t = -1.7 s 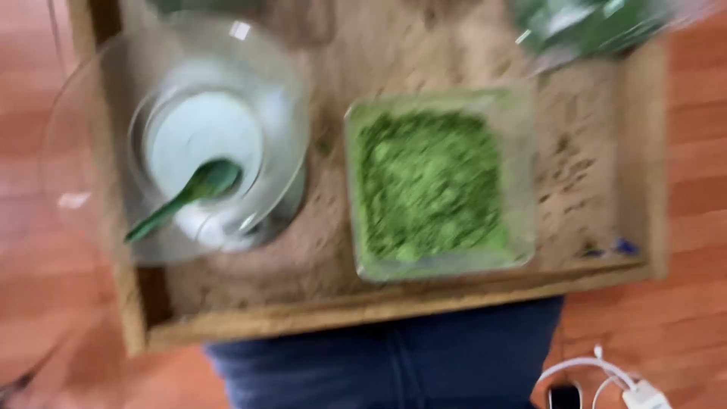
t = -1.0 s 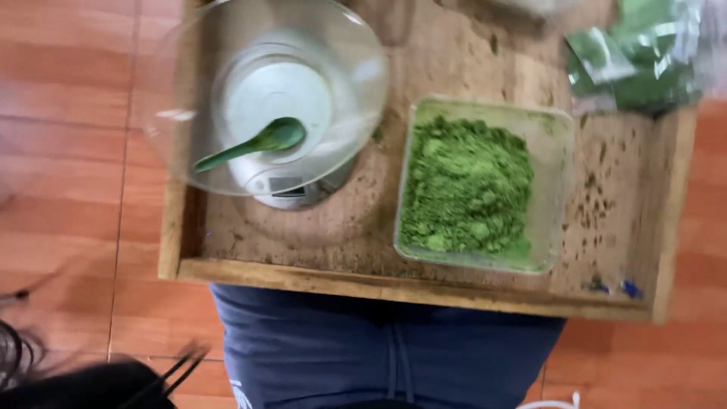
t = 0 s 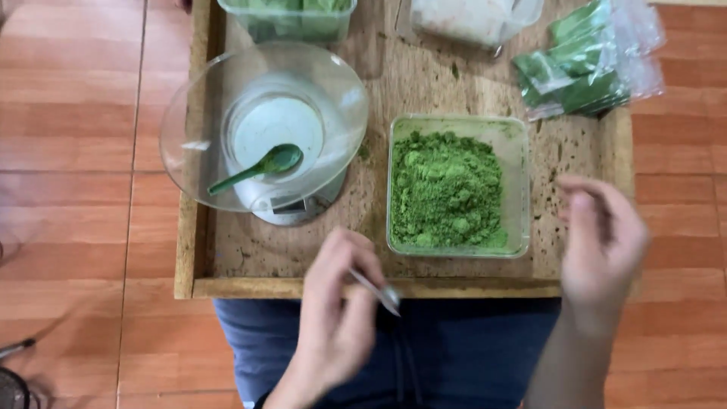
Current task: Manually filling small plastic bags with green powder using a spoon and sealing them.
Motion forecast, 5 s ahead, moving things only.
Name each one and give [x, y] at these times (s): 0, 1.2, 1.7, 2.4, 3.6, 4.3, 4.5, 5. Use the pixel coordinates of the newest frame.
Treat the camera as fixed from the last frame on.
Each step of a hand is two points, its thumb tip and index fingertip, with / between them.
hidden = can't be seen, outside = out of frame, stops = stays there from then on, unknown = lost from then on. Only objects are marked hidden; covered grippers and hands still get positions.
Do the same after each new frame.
small clear zip bag: [375, 290] [391, 223] [385, 208] [343, 239] [354, 251] [206, 290] [192, 281] [280, 269]
green plastic spoon: [260, 168] [260, 168] [260, 168] [260, 168] [260, 168] [256, 167] [261, 161] [494, 128]
square plastic tub of green powder: [458, 186] [476, 206] [465, 183] [459, 188] stops
left hand: [366, 282]/[377, 286] [424, 210]/[414, 218] [410, 194]/[401, 197] [393, 236]/[311, 173] [336, 247]/[317, 202] [198, 287]/[189, 292] [174, 280]/[189, 280] [278, 260]/[278, 265]
right hand: [570, 200]/[553, 189] [573, 195]/[579, 173] [543, 177]/[547, 163] [379, 269]/[385, 224] [363, 254]/[374, 249] [246, 174]/[238, 153] [244, 173]/[250, 161] [473, 110]/[475, 95]

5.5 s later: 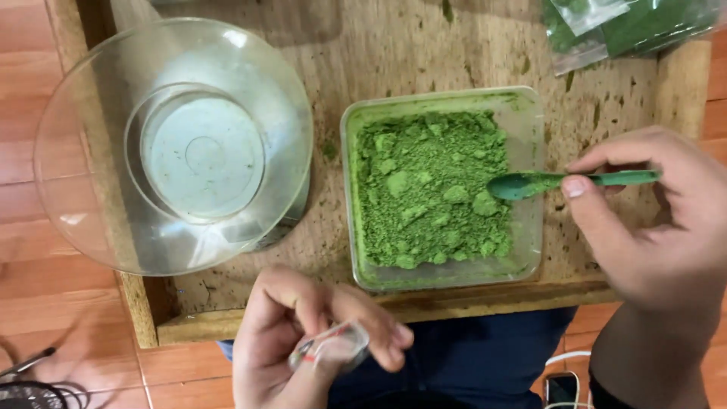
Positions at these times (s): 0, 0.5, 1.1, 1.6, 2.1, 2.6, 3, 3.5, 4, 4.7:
small clear zip bag: [332, 348] [422, 318] [372, 338] [424, 334] [432, 317] [423, 308] [437, 347] [407, 336] [403, 306] [418, 350]
green plastic spoon: [565, 182] [565, 200] [535, 201] [539, 201] [539, 201] [539, 201] [539, 201] [539, 201] [532, 213] [536, 334]
left hand: [338, 338]/[314, 335] [448, 323]/[435, 308] [367, 328]/[404, 298] [414, 330]/[434, 302] [419, 338]/[412, 284] outside/[403, 274] [478, 403]/[464, 311] [441, 405]/[427, 296] [445, 359]/[416, 265] [468, 386]/[438, 310]
right hand: [573, 171]/[575, 166] [561, 186]/[559, 194] [549, 185]/[539, 188] [505, 341]/[508, 332] [482, 313]/[484, 301] [473, 338]/[461, 322] [472, 375]/[484, 361] [613, 208]/[648, 144] [555, 190]/[537, 195] [646, 217]/[674, 191]

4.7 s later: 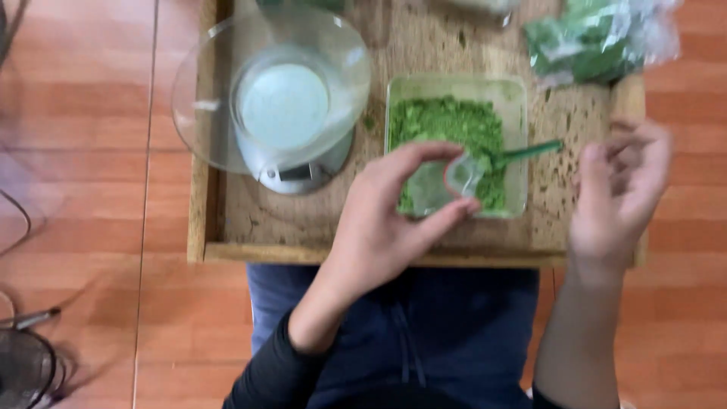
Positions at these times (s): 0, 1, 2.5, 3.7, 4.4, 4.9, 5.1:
small clear zip bag: [445, 184] [456, 161] [459, 148] [462, 146] [449, 139] [432, 133] [430, 141]
green plastic spoon: [520, 155] [531, 129] [526, 116] [520, 99] [532, 111] [500, 137] [517, 130]
left hand: [477, 205]/[460, 154] [474, 177]/[467, 137] [485, 170]/[462, 123] [484, 161]/[458, 122] [478, 161]/[452, 116] [458, 150]/[430, 110] [460, 155]/[432, 116]
right hand: [596, 142]/[612, 127] [584, 124]/[560, 141] [561, 120]/[535, 134] [561, 106]/[531, 122] [576, 105]/[547, 122] [524, 132]/[504, 146] [536, 124]/[513, 141]

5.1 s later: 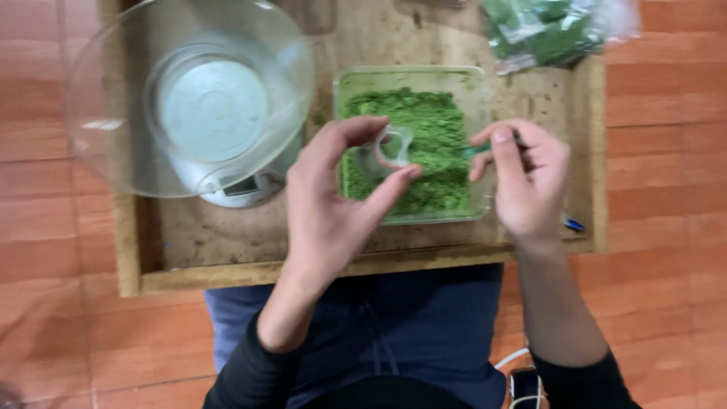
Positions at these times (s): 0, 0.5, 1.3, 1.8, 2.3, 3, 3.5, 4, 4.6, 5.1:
small clear zip bag: [382, 155] [376, 158] [346, 150] [347, 152] [351, 155] [377, 168] [413, 165] [387, 152] [380, 159] [401, 181]
green plastic spoon: [477, 149] [452, 162] [440, 153] [412, 136] [412, 153] [508, 125] [454, 161] [462, 171] [476, 173] [499, 147]
left hand: [417, 170]/[382, 125] [413, 173]/[380, 131] [375, 168]/[343, 130] [375, 171]/[346, 130] [380, 173]/[349, 134] [416, 181]/[385, 137] [449, 177]/[420, 133] [417, 174]/[385, 125] [407, 178]/[376, 135] [431, 193]/[404, 153]
right hand: [497, 125]/[474, 142] [450, 155]/[432, 161] [454, 138]/[433, 140] [416, 132]/[401, 129] [411, 148]/[393, 147] [542, 109]/[512, 116] [484, 174]/[467, 154] [485, 159]/[466, 165] [484, 153]/[466, 165] [540, 115]/[512, 135]

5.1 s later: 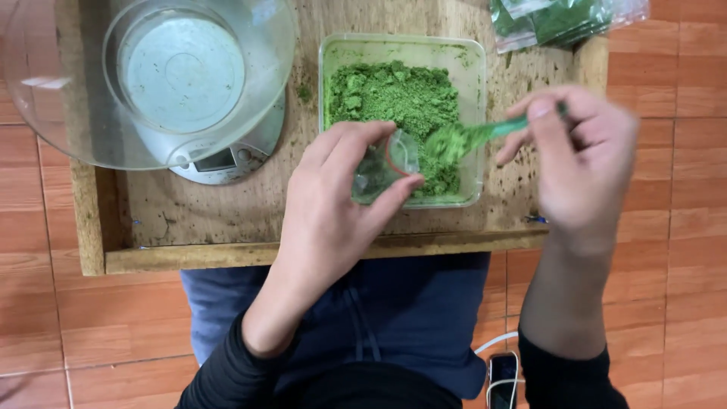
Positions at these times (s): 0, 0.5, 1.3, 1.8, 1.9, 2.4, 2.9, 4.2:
small clear zip bag: [386, 162] [411, 139] [407, 136] [448, 114] [466, 109] [464, 116] [463, 103] [442, 133]
green plastic spoon: [492, 131] [468, 123] [453, 152] stops
left hand: [417, 177]/[390, 132] [446, 156]/[416, 99] [442, 163]/[414, 91] [436, 153]/[414, 76] [420, 124]/[403, 129] [443, 127]/[440, 112] [435, 115]/[426, 108] [455, 185]/[426, 82]
right hand: [538, 97]/[507, 118] [489, 103]/[465, 104] [484, 140]/[493, 109] [456, 126]/[484, 100] [476, 122]/[500, 101] [490, 112]/[494, 105] [486, 109]/[490, 102] [489, 126]/[493, 119]

